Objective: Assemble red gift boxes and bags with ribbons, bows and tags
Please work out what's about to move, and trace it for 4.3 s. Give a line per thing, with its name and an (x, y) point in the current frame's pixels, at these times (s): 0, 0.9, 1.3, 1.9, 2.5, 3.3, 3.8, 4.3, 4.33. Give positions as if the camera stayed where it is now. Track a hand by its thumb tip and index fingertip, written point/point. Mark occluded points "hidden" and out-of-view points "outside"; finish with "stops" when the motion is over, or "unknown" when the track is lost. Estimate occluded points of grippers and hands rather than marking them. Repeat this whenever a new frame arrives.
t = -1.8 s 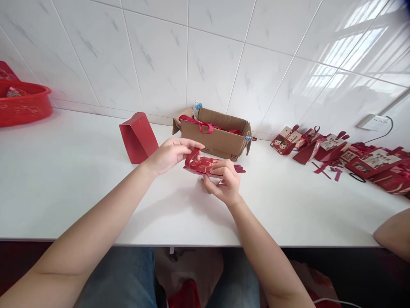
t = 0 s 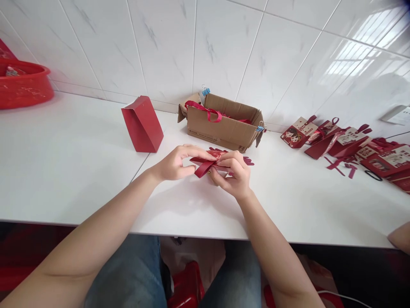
left hand: (197, 168)/(217, 162) (206, 166)/(213, 158) (207, 165)/(210, 164) (206, 161)/(210, 165) (205, 163)/(207, 157) (205, 164)/(208, 152) (209, 163)/(213, 157) stops
right hand: (214, 167)/(219, 170) (214, 166)/(220, 167) (216, 164)/(217, 167) (212, 166)/(215, 160) (215, 167)/(209, 166) (216, 164)/(209, 163) (222, 161)/(214, 161) (213, 165)/(213, 162) (213, 165)/(213, 163)

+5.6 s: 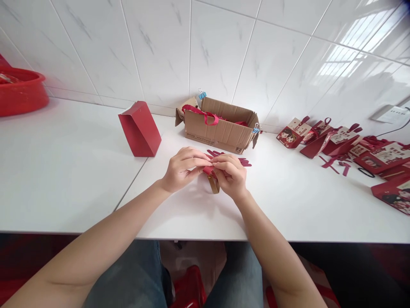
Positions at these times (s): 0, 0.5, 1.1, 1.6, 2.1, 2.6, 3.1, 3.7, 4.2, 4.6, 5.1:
red gift bag with gold pattern and ribbon: (209, 169) (240, 151) (284, 159) (287, 153) (292, 145) stops
red gift box with window: (140, 130) (140, 130) (140, 130) (140, 130) (140, 130) (140, 125) (188, 132) (203, 173) (201, 178) (204, 177) (212, 174)
gold metal folding tool: (214, 184) (214, 184) (214, 184) (211, 191) (214, 173) (213, 163) (213, 163) hidden hidden hidden hidden
left hand: (208, 166)/(212, 168) (206, 165)/(199, 141) (201, 158)/(198, 146) (214, 205)/(197, 193) (212, 183)/(213, 182) (154, 129)/(108, 110) (190, 146)/(180, 131) (195, 147)/(199, 146) (193, 154)/(194, 152) (195, 152)/(195, 154) (199, 105)/(200, 110)
right hand: (216, 165)/(213, 171) (261, 139)/(267, 145) (276, 170)/(296, 160) (274, 167)/(273, 169) (268, 171)/(268, 168) (268, 172)/(268, 169) (232, 152)/(231, 148) (215, 151)/(213, 149) (214, 152)/(216, 156) (219, 149)/(219, 141) (225, 150)/(216, 154)

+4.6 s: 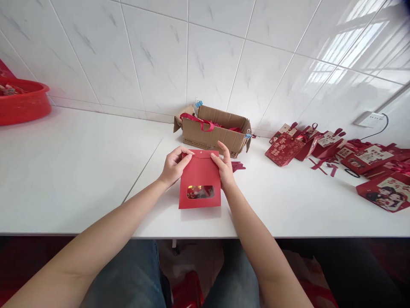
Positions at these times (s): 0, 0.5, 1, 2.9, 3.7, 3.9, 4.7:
red gift box with window: (201, 180) (209, 177) (212, 181) (209, 178) (200, 169) (193, 168) (193, 172)
white and red tag with cartoon couple: hidden (200, 110) (202, 115) (212, 149) (204, 152) (196, 154) (197, 159)
left hand: (192, 156)/(192, 158) (195, 115)/(196, 119) (204, 117)/(200, 115) (208, 155)/(213, 158) (192, 131)/(201, 131) (196, 141)/(194, 141) (195, 150)/(193, 145)
right hand: (213, 154)/(214, 147) (220, 154)/(211, 158) (220, 152)/(212, 159) (221, 151)/(217, 151) (218, 150)/(219, 149) (211, 151)/(211, 148) (207, 151)/(209, 151)

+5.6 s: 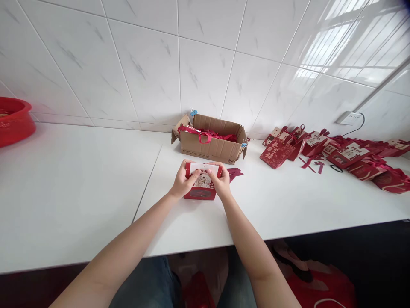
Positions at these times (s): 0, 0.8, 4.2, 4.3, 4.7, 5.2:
white and red tag with cartoon couple: (203, 175) (202, 181) (200, 161) (200, 163) (201, 168) (205, 167)
left hand: (201, 170)/(195, 167) (202, 173)/(199, 168) (196, 174)/(193, 171) (196, 173)/(194, 171) (197, 173)/(195, 170) (197, 170)/(190, 158)

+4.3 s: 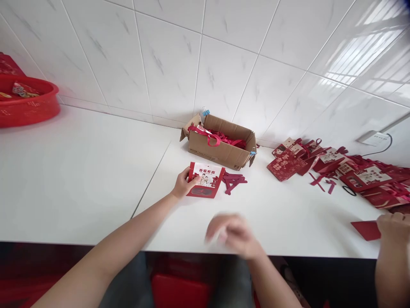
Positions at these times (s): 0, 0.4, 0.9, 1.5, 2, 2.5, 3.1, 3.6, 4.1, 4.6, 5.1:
red gift box with window: (204, 187) (204, 189) (204, 188) (205, 188) (207, 200) (207, 191) (177, 163) (176, 156) (177, 151) stops
white and red tag with cartoon couple: (206, 175) (207, 179) (211, 181) (218, 177) (220, 179) (222, 178) (187, 152) (176, 147) (167, 134) stops
cardboard box of ribbons: (220, 144) (220, 144) (220, 144) (220, 144) (220, 144) (220, 144) (220, 144) (219, 141) (236, 156) (236, 161) (233, 155)
left hand: (200, 177)/(198, 173) (201, 176)/(199, 172) (202, 175)/(197, 161) (204, 167)/(198, 173) (208, 175)/(206, 172) (209, 176)/(205, 172) (170, 151)/(162, 152) (175, 156)/(150, 146) (171, 155)/(147, 147) (200, 169)/(191, 153) (192, 169)/(195, 158)
right hand: (217, 230)/(216, 223) (209, 177)/(212, 168) (210, 176)/(213, 171) (211, 177)/(214, 172) (214, 177)/(215, 172) (212, 179)/(217, 174) (190, 205)/(181, 204) (224, 152)/(225, 141) (247, 181)/(241, 177) (247, 194)/(245, 190) (204, 166)/(200, 167)

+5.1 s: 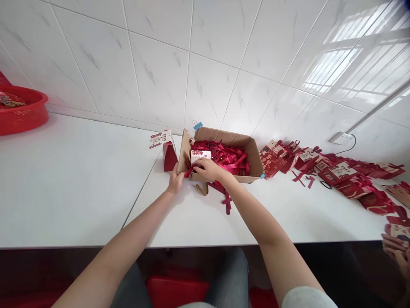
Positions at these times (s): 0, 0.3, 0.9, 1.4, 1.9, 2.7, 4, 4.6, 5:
cardboard box of ribbons: (222, 157) (226, 163) stops
white tag with red print: (201, 156) (201, 156) (201, 161) (227, 165) (241, 161) (240, 161) (234, 165) stops
left hand: (185, 171)/(187, 161) (190, 170)/(188, 160) (188, 169)/(189, 160) (188, 170)/(190, 162) (189, 171)/(191, 170) stops
right hand: (195, 168)/(192, 169) (192, 179)/(189, 176) (197, 173)/(192, 170) (214, 168)/(205, 164) (224, 162)/(220, 161) (215, 175)/(215, 174) (212, 180)/(208, 179) (211, 180)/(208, 179) (209, 168)/(208, 167)

